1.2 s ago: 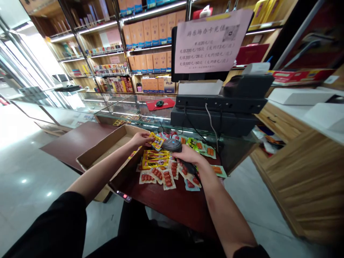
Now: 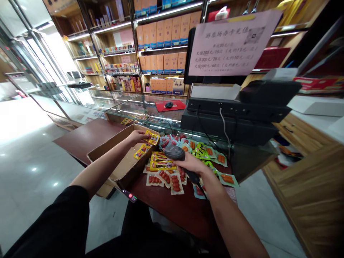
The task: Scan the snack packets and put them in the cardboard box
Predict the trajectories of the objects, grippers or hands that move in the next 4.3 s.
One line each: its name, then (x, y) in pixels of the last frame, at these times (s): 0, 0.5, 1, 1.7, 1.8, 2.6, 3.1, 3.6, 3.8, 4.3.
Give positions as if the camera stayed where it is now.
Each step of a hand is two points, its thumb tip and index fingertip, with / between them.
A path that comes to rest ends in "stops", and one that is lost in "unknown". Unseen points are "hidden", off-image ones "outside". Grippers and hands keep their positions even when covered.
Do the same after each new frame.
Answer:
gray barcode scanner: (175, 154) (174, 154) (179, 151) (217, 172) (220, 174) (192, 161) (178, 153) (161, 149) (165, 149) (175, 153)
yellow snack packet: (152, 137) (149, 142) (149, 143) (148, 144) (148, 144) (148, 144) hidden hidden hidden hidden
yellow snack packet: hidden hidden hidden hidden hidden (176, 148) (153, 141) (142, 143) (145, 144) (146, 144)
left hand: (153, 136)/(149, 136) (152, 141)/(146, 139) (156, 139)/(154, 140) (191, 180)/(202, 176) (192, 178)/(201, 175) (172, 146)/(171, 144) (151, 139)/(151, 139) (141, 143)/(137, 142) (145, 144)/(142, 144) (147, 143)/(146, 144)
right hand: (173, 164)/(173, 162) (172, 164)/(173, 164) (176, 162)/(179, 164) (208, 181)/(213, 189) (208, 181)/(212, 188) (186, 167)/(189, 175) (171, 160)/(173, 165) (155, 157)/(157, 160) (158, 156)/(160, 160) (167, 161)/(170, 165)

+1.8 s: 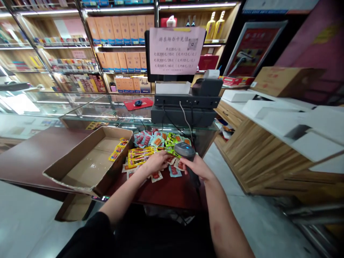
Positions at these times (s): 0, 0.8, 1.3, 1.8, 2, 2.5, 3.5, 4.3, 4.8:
gray barcode scanner: (185, 151) (165, 147) (151, 143) (136, 143) (139, 143) (149, 144) (155, 146) (185, 155) (187, 154)
yellow snack packet: hidden (150, 140) (127, 138) (116, 144) (119, 144) (120, 144) (122, 146) (118, 148) (119, 147)
left hand: (167, 162)/(173, 158) (145, 139)/(145, 137) (124, 136)/(124, 137) (114, 143)/(109, 144) (119, 144)/(115, 144) (121, 142)/(120, 144) (122, 147)/(118, 146) (114, 147)/(115, 143) (121, 145)/(116, 142)
right hand: (178, 159)/(182, 164) (160, 154)/(164, 159) (147, 151)/(149, 155) (131, 152)/(134, 155) (134, 151)/(137, 154) (143, 153)/(146, 156) (149, 153)/(151, 157) (177, 162)/(179, 166) (180, 160)/(181, 166)

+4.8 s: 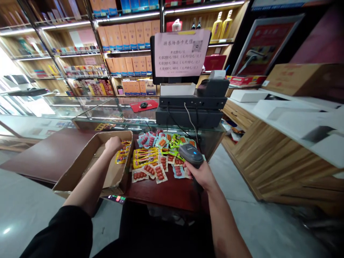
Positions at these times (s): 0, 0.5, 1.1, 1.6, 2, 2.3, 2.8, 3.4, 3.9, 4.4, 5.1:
gray barcode scanner: (191, 156) (217, 163) (215, 165) (194, 159) (189, 157) (186, 157) (167, 155) (145, 152) (174, 150) (209, 166) (198, 168)
yellow snack packet: hidden hidden hidden (171, 148) (168, 146) (165, 146) (126, 144) (123, 153) hidden hidden hidden
light blue sausage packet: (178, 171) (178, 171) (178, 171) (178, 171) (178, 171) (178, 171) (178, 171) (178, 171) (178, 171) (180, 174) (172, 183)
left hand: (127, 145)/(123, 143) (193, 174)/(194, 165) (191, 176)/(195, 172) (167, 147)/(165, 146) (164, 146)/(160, 145) (161, 146)/(157, 146) (124, 141)/(121, 143) (122, 153)/(117, 153) (154, 142)/(153, 140) (185, 166)/(187, 166) (174, 173)/(173, 167)
right hand: (184, 162)/(185, 167) (208, 169)/(207, 173) (208, 172)/(207, 177) (190, 166)/(189, 164) (184, 165)/(183, 164) (182, 165)/(182, 165) unknown

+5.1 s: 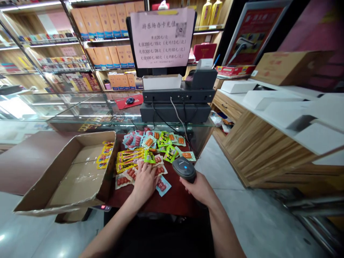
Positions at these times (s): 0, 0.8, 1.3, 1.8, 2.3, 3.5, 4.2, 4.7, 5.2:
gray barcode scanner: (184, 169) (167, 171) (164, 170) (131, 159) (109, 155) (184, 168) (166, 164) (154, 161) (140, 156)
yellow snack packet: hidden (146, 158) (144, 159) (94, 151) (103, 149) hidden hidden hidden hidden
yellow snack packet: hidden hidden hidden hidden hidden hidden (147, 155) (132, 154) (99, 147)
left hand: (159, 175)/(159, 168) (145, 159)/(143, 160) (143, 158)/(141, 161) (91, 150)/(89, 152) (104, 150)/(97, 152) (157, 164)/(159, 160) (148, 157)/(146, 152) (134, 156)/(131, 156) (101, 147)/(101, 148)
right hand: (181, 177)/(180, 173) (164, 182)/(162, 176) (160, 180)/(159, 179) (128, 170)/(130, 169) (107, 165)/(110, 163) (181, 176)/(179, 169) (163, 175)/(161, 164) (151, 171)/(148, 163) (138, 166)/(137, 159)

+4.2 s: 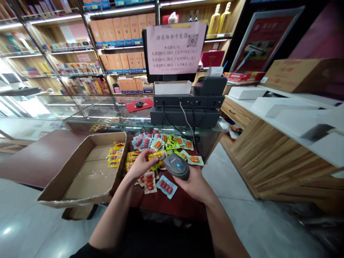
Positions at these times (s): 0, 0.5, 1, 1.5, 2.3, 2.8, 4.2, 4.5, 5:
gray barcode scanner: (177, 166) (165, 162) (152, 156) (147, 157) (165, 157) (188, 161) (182, 167) (182, 167) (178, 169)
yellow snack packet: (157, 156) (144, 154) (113, 146) (117, 147) hidden hidden hidden hidden hidden
left hand: (159, 158)/(157, 154) (146, 157)/(143, 156) (114, 147)/(113, 148) (119, 148)/(114, 149) (139, 145)/(138, 140) (161, 164)/(166, 161) (161, 180)/(166, 168) (160, 162)/(162, 160) (155, 157)/(154, 156)
right hand: (174, 176)/(172, 165) (162, 172)/(159, 164) (150, 166)/(149, 159) (145, 167)/(143, 161) (162, 165)/(162, 158) (183, 169)/(183, 164) (179, 176)/(177, 168) (179, 176)/(177, 168) (176, 177)/(174, 169)

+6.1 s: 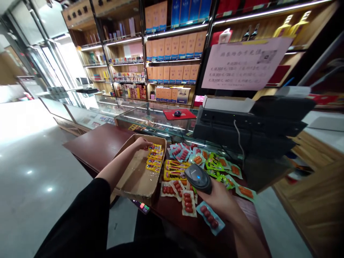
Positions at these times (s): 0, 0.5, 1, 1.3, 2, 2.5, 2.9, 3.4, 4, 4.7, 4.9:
gray barcode scanner: (198, 178) (208, 178) (233, 191) (233, 196) (236, 197) (228, 197) (226, 199) (226, 198) (197, 183) (202, 183) (214, 189)
green snack packet: (197, 185) (197, 185) (197, 185) (203, 186) (201, 180) (200, 176) (202, 175) (197, 172) (150, 170) (150, 177) hidden
left hand: (156, 145)/(149, 146) (161, 146)/(157, 147) (197, 172)/(193, 168) (200, 183)/(193, 179) (201, 182)/(195, 174) (198, 172)/(195, 173) (201, 174)/(193, 172) (195, 170)/(188, 169) (149, 168)/(142, 166) (151, 170)/(145, 168) (169, 174)/(167, 172)
right hand: (195, 188)/(195, 184) (205, 186)/(205, 180) (230, 202)/(227, 190) (231, 207)/(228, 193) (234, 208)/(230, 192) (227, 209)/(223, 194) (226, 212)/(221, 198) (224, 208)/(221, 196) (195, 195)/(196, 192) (200, 196)/(198, 191) (213, 202)/(209, 196)

